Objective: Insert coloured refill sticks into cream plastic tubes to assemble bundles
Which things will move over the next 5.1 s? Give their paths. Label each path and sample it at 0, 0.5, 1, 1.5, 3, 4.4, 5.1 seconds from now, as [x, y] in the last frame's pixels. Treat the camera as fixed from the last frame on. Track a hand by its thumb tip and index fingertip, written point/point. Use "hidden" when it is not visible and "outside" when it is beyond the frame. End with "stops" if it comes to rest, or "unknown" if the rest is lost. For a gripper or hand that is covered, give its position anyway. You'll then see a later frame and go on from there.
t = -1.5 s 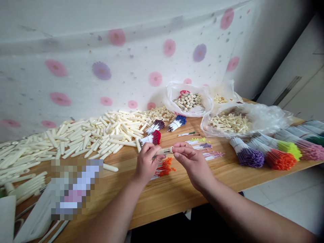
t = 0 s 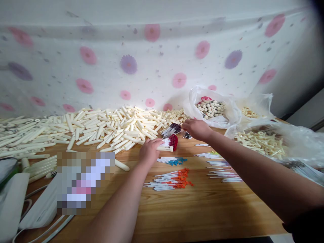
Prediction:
cream slotted plastic tube: [165, 148] [173, 153] [169, 153] [169, 163] [180, 155] [170, 149] [170, 150]
red-tipped refill stick: hidden [181, 154] [179, 160] [200, 152] [185, 155] hidden hidden
left hand: [156, 149]/[165, 142] [181, 159]/[178, 165] [182, 156]/[181, 162] [181, 157]/[181, 158] [181, 158]/[180, 153] [167, 152]/[167, 152] [177, 155]/[175, 159]
right hand: [184, 130]/[185, 132] [187, 153]/[181, 149] [187, 153]/[183, 145] [206, 154]/[206, 154] [195, 158]/[191, 156] [182, 156]/[181, 157] [182, 152]/[180, 149]

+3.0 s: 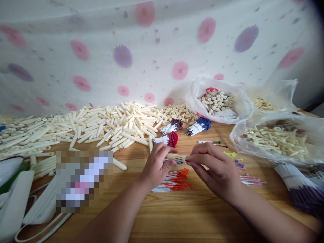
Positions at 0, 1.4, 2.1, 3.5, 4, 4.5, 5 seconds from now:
cream slotted plastic tube: [176, 158] [168, 148] [166, 150] [170, 163] [174, 162] [175, 157] [174, 153]
teal-tipped refill stick: hidden hidden [174, 153] [191, 171] [181, 166] [178, 158] [176, 153]
left hand: [176, 161]/[178, 153] [165, 152]/[165, 151] [174, 156]/[172, 160] [177, 159]/[177, 162] [179, 163]/[177, 157] [176, 160]/[175, 153] [173, 154]/[170, 151]
right hand: [192, 162]/[187, 161] [181, 155]/[181, 157] [179, 153]/[177, 149] [202, 180]/[199, 190] [190, 170]/[183, 171] [189, 160]/[187, 160] [184, 155]/[182, 156]

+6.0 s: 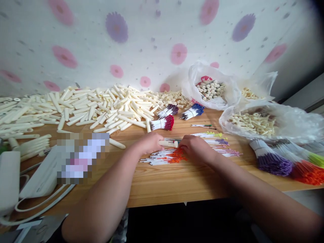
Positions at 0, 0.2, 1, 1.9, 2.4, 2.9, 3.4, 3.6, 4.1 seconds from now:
cream slotted plastic tube: [169, 144] [169, 145] [163, 124] [155, 120] [156, 120] [156, 121] [158, 121] [156, 120] [166, 126]
orange-tipped refill stick: hidden hidden [172, 137] [168, 131] [169, 130] [169, 130] [169, 130] [168, 129] [172, 129]
left hand: [163, 150]/[163, 150] [162, 151]/[165, 150] [166, 133]/[165, 134] [168, 126]/[163, 127] [170, 126]/[165, 128] [170, 126]/[167, 128] [170, 127]/[167, 129] [169, 126]/[166, 128] [175, 131]/[173, 131]
right hand: [183, 146]/[180, 149] [184, 146]/[181, 148] [182, 135]/[180, 137] [173, 137]/[174, 140] [173, 136]/[175, 139] [174, 136]/[175, 139] [174, 137]/[175, 140] [174, 137]/[175, 140] [175, 135]/[176, 138]

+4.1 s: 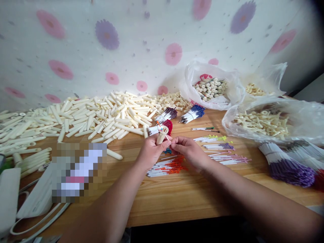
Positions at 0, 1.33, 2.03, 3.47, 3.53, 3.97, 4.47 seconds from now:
cream slotted plastic tube: [162, 135] [165, 147] [171, 147] [177, 142] [178, 142] [181, 150] [207, 151]
orange-tipped refill stick: [168, 138] hidden [182, 146] hidden hidden hidden hidden
left hand: [171, 141]/[170, 140] [172, 143]/[172, 145] [175, 150]/[173, 141] [176, 144]/[174, 146] [177, 145]/[175, 146] [190, 154]/[183, 152] [220, 162]/[216, 167]

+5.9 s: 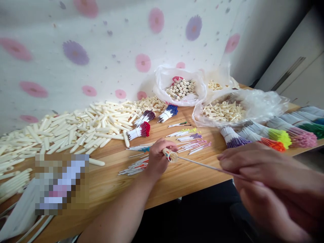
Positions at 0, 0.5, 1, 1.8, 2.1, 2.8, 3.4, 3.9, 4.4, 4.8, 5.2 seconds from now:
cream slotted plastic tube: [170, 155] [169, 154] [171, 152] [180, 145] [179, 146] [165, 133] [168, 134] [170, 135] [169, 139] [174, 145] [164, 143]
pink-tipped refill stick: [215, 169] [184, 157] [186, 152] [185, 146] hidden hidden hidden hidden hidden hidden hidden
left hand: [179, 148]/[177, 149] [177, 145]/[175, 148] [180, 152]/[174, 144] [179, 150]/[176, 142] [179, 150]/[174, 142] [163, 136]/[166, 139] [166, 138]/[169, 140] [167, 138]/[168, 142] [170, 142]/[168, 145] [179, 150]/[177, 155] [177, 146]/[176, 154]
right hand: [245, 179]/[238, 178] [200, 168]/[191, 166] [198, 157]/[192, 152] [191, 147]/[189, 146] [190, 149]/[186, 149] [200, 131]/[199, 133] [201, 136]/[200, 139] [201, 138]/[198, 140] [201, 135]/[197, 137] [185, 144]/[182, 148] [181, 144]/[177, 140]

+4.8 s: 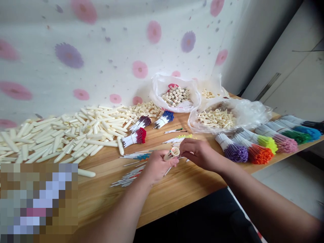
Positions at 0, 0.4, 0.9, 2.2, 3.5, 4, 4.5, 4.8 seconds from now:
cream slotted plastic tube: [172, 153] [161, 151] [160, 156] [175, 152] [155, 146] [164, 153] [160, 156] [158, 156]
purple-tipped refill stick: [173, 165] [169, 162] [218, 162] [179, 152] hidden hidden hidden hidden
yellow-tipped refill stick: hidden hidden hidden hidden [181, 139] [176, 154] [173, 163] [207, 162]
left hand: [177, 158]/[174, 163] [174, 155]/[174, 163] [170, 151]/[169, 155] [172, 155]/[170, 149] [168, 150]/[163, 151] [175, 159]/[173, 168] [175, 161]/[177, 166] [167, 150]/[167, 154]
right hand: [182, 152]/[180, 156] [179, 152]/[175, 148] [226, 164]/[227, 165] [186, 153]/[184, 154] [193, 143]/[190, 147] [180, 152]/[178, 148] [182, 156]/[181, 157] [221, 168]/[222, 168]

